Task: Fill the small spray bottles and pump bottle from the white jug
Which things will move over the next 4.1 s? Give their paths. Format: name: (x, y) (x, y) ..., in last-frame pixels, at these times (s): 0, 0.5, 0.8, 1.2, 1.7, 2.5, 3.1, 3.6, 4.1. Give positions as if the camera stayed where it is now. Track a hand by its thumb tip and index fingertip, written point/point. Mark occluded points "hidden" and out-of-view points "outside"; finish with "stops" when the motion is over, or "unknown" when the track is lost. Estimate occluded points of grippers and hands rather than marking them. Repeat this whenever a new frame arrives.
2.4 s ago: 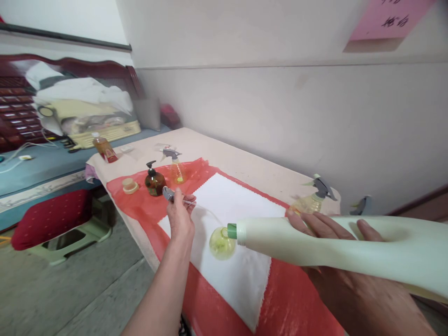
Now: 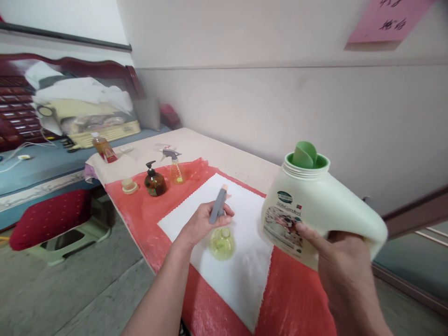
white detergent jug with green spout: (315, 212) (287, 213) (287, 218) stops
round yellow spray bottle: (222, 244) (222, 244) (222, 247) (222, 235) (233, 234) (235, 234) (239, 232) (239, 234) (232, 235)
grey trigger spray head: (218, 205) (234, 225) (242, 233) (226, 205) (220, 188) (208, 191) (211, 193) (210, 194) (205, 195)
left hand: (232, 218)/(232, 215) (231, 248)/(236, 238) (228, 244)/(229, 240) (226, 222)/(229, 216) (231, 213)/(230, 203) (213, 192)/(224, 196) (222, 198)/(231, 205) (223, 199)/(229, 205) (217, 197)/(220, 205)
right hand: (298, 221)/(313, 207) (275, 217)/(287, 209) (276, 224)/(285, 217) (279, 241)/(289, 235) (233, 249)/(245, 223) (230, 250)/(247, 223) (233, 246)/(252, 221) (232, 245)/(247, 221) (221, 252)/(243, 222)

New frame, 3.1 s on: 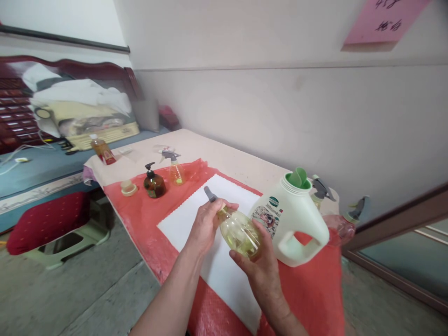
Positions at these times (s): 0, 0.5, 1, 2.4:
round yellow spray bottle: (239, 234) (239, 236) (231, 237) (230, 244)
left hand: (222, 199)/(231, 207) (223, 200)/(229, 207) (217, 198)/(220, 207) (219, 200)/(223, 212)
right hand: (233, 247)/(252, 222) (232, 247)/(247, 222) (222, 255)/(244, 223) (238, 247)/(230, 236)

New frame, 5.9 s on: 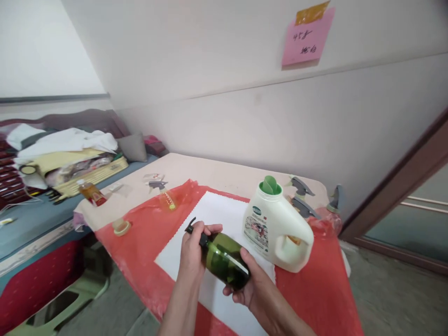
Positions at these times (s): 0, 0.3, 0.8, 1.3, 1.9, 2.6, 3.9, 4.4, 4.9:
white detergent jug with green spout: (276, 227) (276, 227) (276, 227) (276, 227) (276, 227) (276, 227) (289, 222) (326, 245) (322, 245)
dark green pump bottle: (227, 261) (216, 262) (217, 264) (222, 264) (228, 255) (224, 262) stops
black pump head with white tube: (195, 230) (183, 233) (184, 234) (192, 223) (163, 226) (201, 231) (184, 226) (179, 227) (180, 226)
left hand: (203, 221)/(207, 235) (193, 224)/(194, 237) (193, 224)/(194, 238) (203, 229)/(208, 223) (171, 219)/(174, 221) (212, 228)/(215, 235) (193, 218)/(195, 225) stops
right hand: (239, 246)/(225, 254) (220, 287)/(231, 250) (228, 284)/(226, 254) (241, 253)/(221, 256) (233, 276)/(239, 240) (227, 279)/(232, 248) (268, 232)/(306, 199) (292, 248)/(290, 212) (296, 249)/(277, 221)

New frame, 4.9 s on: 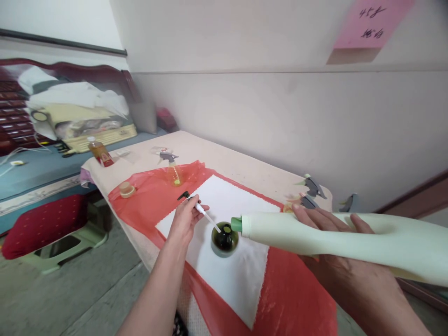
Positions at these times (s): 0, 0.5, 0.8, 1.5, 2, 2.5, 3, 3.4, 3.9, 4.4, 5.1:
right hand: (304, 240)/(293, 211) (305, 237)/(286, 211) (303, 238)/(287, 212) (309, 239)/(286, 213) (308, 239)/(287, 212) (308, 239)/(286, 212) (309, 240)/(285, 213) (310, 241)/(283, 214) (313, 243)/(284, 214) stops

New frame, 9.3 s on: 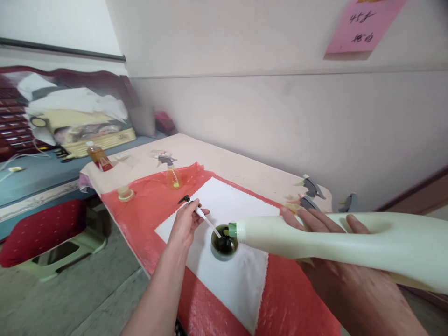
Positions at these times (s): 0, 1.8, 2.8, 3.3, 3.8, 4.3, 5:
white detergent jug with green spout: (338, 241) hidden (267, 218) stops
dark green pump bottle: (224, 241) (224, 241) (225, 227) (232, 237) (226, 239) (227, 235) (228, 240)
black pump head with white tube: (189, 201) (229, 225) (199, 202) (205, 204) (198, 204) (195, 204) (199, 204)
left hand: (199, 199)/(200, 205) (234, 236)/(234, 234) (221, 222)/(213, 204) (213, 202)/(224, 211) (209, 201)/(215, 212) stops

